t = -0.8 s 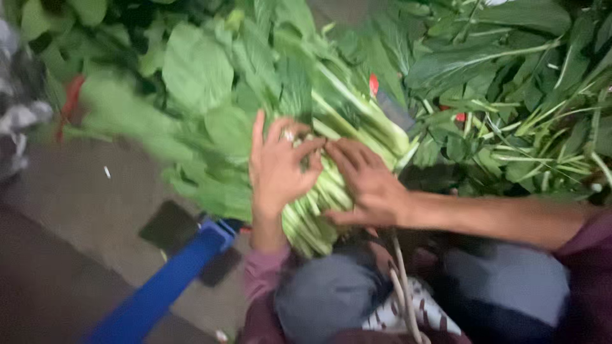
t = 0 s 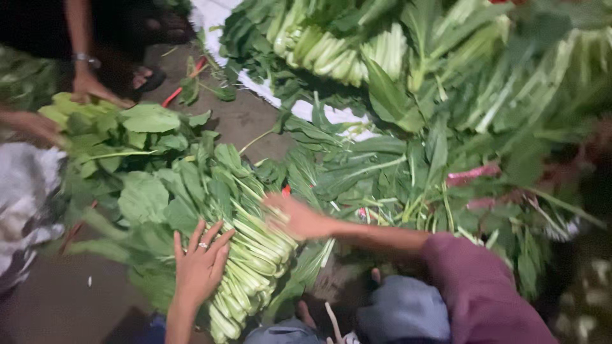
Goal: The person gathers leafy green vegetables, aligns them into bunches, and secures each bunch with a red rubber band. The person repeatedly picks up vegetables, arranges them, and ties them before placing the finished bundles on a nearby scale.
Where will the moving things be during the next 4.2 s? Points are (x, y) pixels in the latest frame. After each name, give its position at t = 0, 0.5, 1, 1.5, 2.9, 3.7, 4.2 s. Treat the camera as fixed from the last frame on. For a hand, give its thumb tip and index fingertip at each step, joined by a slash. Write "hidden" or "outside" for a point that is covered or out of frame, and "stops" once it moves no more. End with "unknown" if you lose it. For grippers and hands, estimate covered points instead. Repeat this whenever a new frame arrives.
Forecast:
bunch of leafy greens: (382, 43) (306, 23) (269, 36) (423, 79) (355, 168) (326, 172) (348, 181)
left hand: (226, 247)/(232, 229) (263, 88)/(261, 74) (313, 61)/(307, 54) (404, 156)/(398, 136) (358, 218)/(378, 214) (329, 217)/(353, 197) (371, 225)/(387, 212)
right hand: (268, 224)/(261, 200) (325, 53)/(326, 55) (327, 56)/(330, 60) (427, 164)/(422, 133) (381, 240)/(377, 217) (578, 223)/(576, 213) (422, 219)/(425, 215)

